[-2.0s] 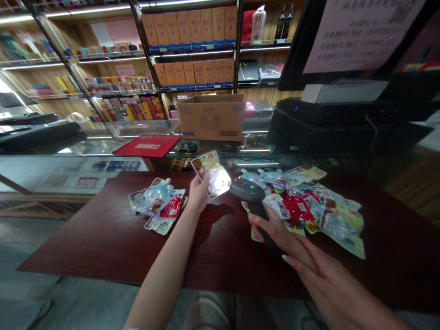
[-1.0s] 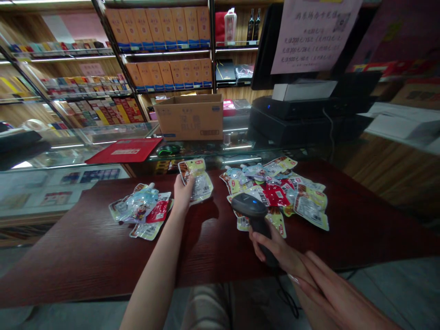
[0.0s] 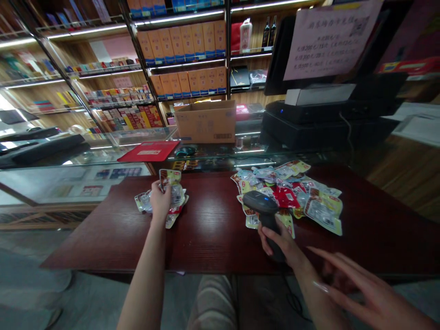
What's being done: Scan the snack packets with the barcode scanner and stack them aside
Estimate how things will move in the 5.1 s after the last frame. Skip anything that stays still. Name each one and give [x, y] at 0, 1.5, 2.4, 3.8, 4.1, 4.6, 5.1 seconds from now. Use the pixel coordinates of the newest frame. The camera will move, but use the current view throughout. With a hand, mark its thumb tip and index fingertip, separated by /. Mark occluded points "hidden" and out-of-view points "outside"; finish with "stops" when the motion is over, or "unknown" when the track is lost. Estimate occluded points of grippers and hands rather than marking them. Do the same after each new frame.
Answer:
black handheld barcode scanner: hidden [273, 211] [280, 211] [280, 210] [275, 210] [265, 217] [264, 218]
yellow snack packet: [171, 190] [161, 197] stops
yellow snack packet: [246, 204] [246, 204] [253, 201] [231, 185] [218, 184] [212, 189] [213, 189]
left hand: [169, 185]/[164, 183] [199, 196]/[201, 192] [248, 211]/[248, 198] [225, 185]/[221, 180] [211, 180]/[208, 180] [210, 188]/[205, 184] [212, 188]/[207, 184]

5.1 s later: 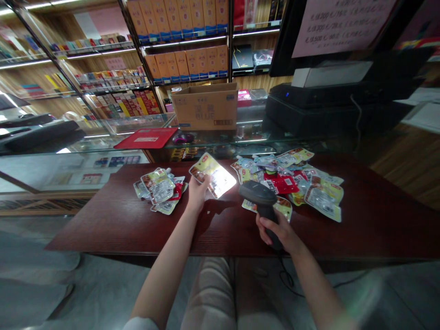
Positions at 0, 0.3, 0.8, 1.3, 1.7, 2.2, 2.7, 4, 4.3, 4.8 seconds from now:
black handheld barcode scanner: [264, 204] [264, 205] [266, 203] [269, 202] [271, 202] [279, 200] [282, 200] [280, 201] stops
yellow snack packet: [212, 176] [213, 176] [192, 178] [168, 184] [174, 191] stops
yellow snack packet: [275, 208] [275, 208] [275, 208] [275, 208] [275, 208] [275, 208] [273, 200] [260, 180] [242, 163] [238, 162]
left hand: [211, 175]/[206, 172] [212, 176]/[206, 173] [189, 176]/[182, 169] [164, 181]/[153, 175] [167, 180]/[155, 172] [236, 194]/[238, 185] [253, 213]/[253, 196] [222, 178]/[220, 177] [221, 177]/[214, 177] [219, 184]/[220, 178]
right hand: [258, 218]/[261, 220] [258, 218]/[262, 224] [261, 216]/[262, 217] [263, 215]/[264, 215] [266, 214]/[265, 216] [272, 213]/[271, 215] [275, 212]/[274, 218] [274, 213]/[265, 201] stops

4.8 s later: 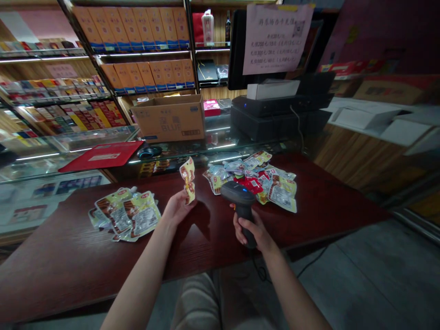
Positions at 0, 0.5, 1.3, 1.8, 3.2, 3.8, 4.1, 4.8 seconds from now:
black handheld barcode scanner: [243, 205] [241, 206] [237, 208] [234, 210] stops
yellow snack packet: [188, 180] [185, 184] [187, 181] [186, 180] [189, 181] [185, 181] [180, 182] [144, 185]
left hand: [189, 197]/[190, 190] [183, 187]/[195, 185] [185, 189]/[187, 183] [185, 187]/[187, 180] [189, 189]/[190, 181] [188, 189]/[186, 182] [182, 185]/[180, 182] [141, 201]/[142, 186]
right hand: [238, 219]/[232, 209] [237, 220]/[231, 213] [232, 222]/[226, 212] [230, 224]/[226, 218] [228, 225]/[226, 219] [229, 225]/[231, 221] stops

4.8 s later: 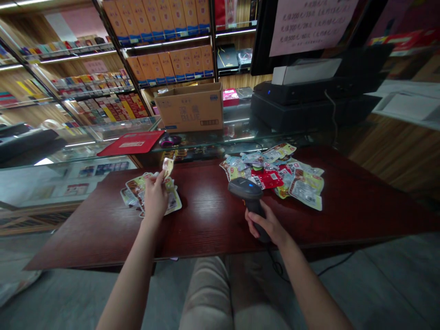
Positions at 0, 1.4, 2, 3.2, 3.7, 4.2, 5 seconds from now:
black handheld barcode scanner: [251, 200] [267, 194] [270, 194] [257, 196] [235, 198] stops
yellow snack packet: [166, 171] [162, 180] stops
yellow snack packet: [234, 171] [234, 171] [235, 173] [195, 170] [190, 172] [193, 171] [171, 180]
left hand: [163, 185]/[164, 171] [217, 181]/[215, 175] [231, 171]/[226, 169] [194, 172]/[188, 164] [190, 173]/[188, 167] [193, 173]/[191, 167] [169, 179]/[159, 171]
right hand: [247, 213]/[248, 211] [261, 206]/[258, 201] [265, 206]/[263, 203] [251, 209]/[246, 202] [230, 211]/[228, 205] [229, 210]/[228, 206] [231, 211]/[235, 212]

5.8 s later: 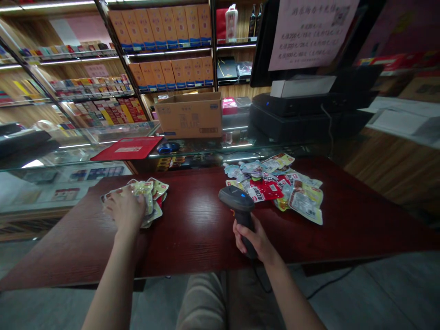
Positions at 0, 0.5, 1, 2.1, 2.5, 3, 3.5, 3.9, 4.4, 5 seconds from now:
black handheld barcode scanner: [241, 211] [259, 206] [285, 207] [285, 212] [284, 213] [283, 213] [272, 212] [266, 214] stops
yellow snack packet: [235, 185] [235, 185] [239, 190] [236, 181] [234, 187] [232, 186] [223, 184] stops
left hand: [144, 193]/[133, 188] [231, 189]/[224, 184] [234, 192]/[228, 186] [224, 175]/[221, 175] [222, 174]/[217, 177] [221, 186]/[223, 177] [217, 171]/[217, 174] [222, 176]/[218, 173] [225, 178]/[220, 172] [225, 178]/[219, 173]
right hand: [235, 226]/[239, 225] [253, 219]/[251, 214] [279, 219]/[275, 213] [279, 223]/[275, 216] [279, 224]/[272, 214] [279, 224]/[272, 214] [266, 224]/[264, 221] [261, 225]/[256, 216] stops

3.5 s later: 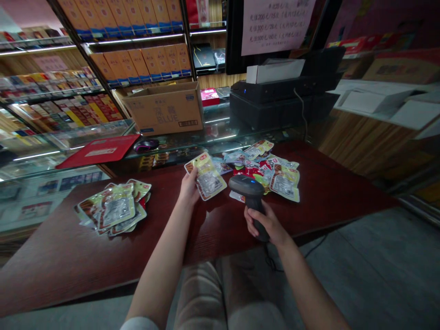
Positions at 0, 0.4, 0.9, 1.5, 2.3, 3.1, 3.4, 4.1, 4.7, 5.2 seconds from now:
black handheld barcode scanner: [252, 197] [248, 199] [248, 200] [248, 200] [246, 201] [237, 197] [232, 196] [269, 188] [284, 190] [283, 192]
yellow snack packet: [206, 176] [203, 174] [205, 173] [204, 174] [132, 198] [134, 209] [145, 205] [161, 206] stops
red snack packet: [241, 188] [241, 188] [241, 188] [241, 188] [241, 188] [241, 188] [241, 188] [241, 188] [242, 178] [242, 173]
left hand: [198, 165]/[200, 167] [204, 169]/[200, 166] [206, 170]/[202, 165] [206, 170]/[201, 166] [130, 192]/[124, 191] [125, 198]/[116, 194] [135, 198]/[129, 197] [238, 190]/[230, 181] [232, 186]/[226, 181] [228, 178]/[220, 172]
right hand: [247, 209]/[247, 206] [243, 211]/[239, 203] [243, 211]/[239, 205] [243, 212]/[240, 205] [242, 214]/[238, 205] [232, 210]/[230, 202] [227, 208]/[224, 199] [263, 198]/[263, 195] [278, 200]/[277, 200] [278, 201]/[273, 196]

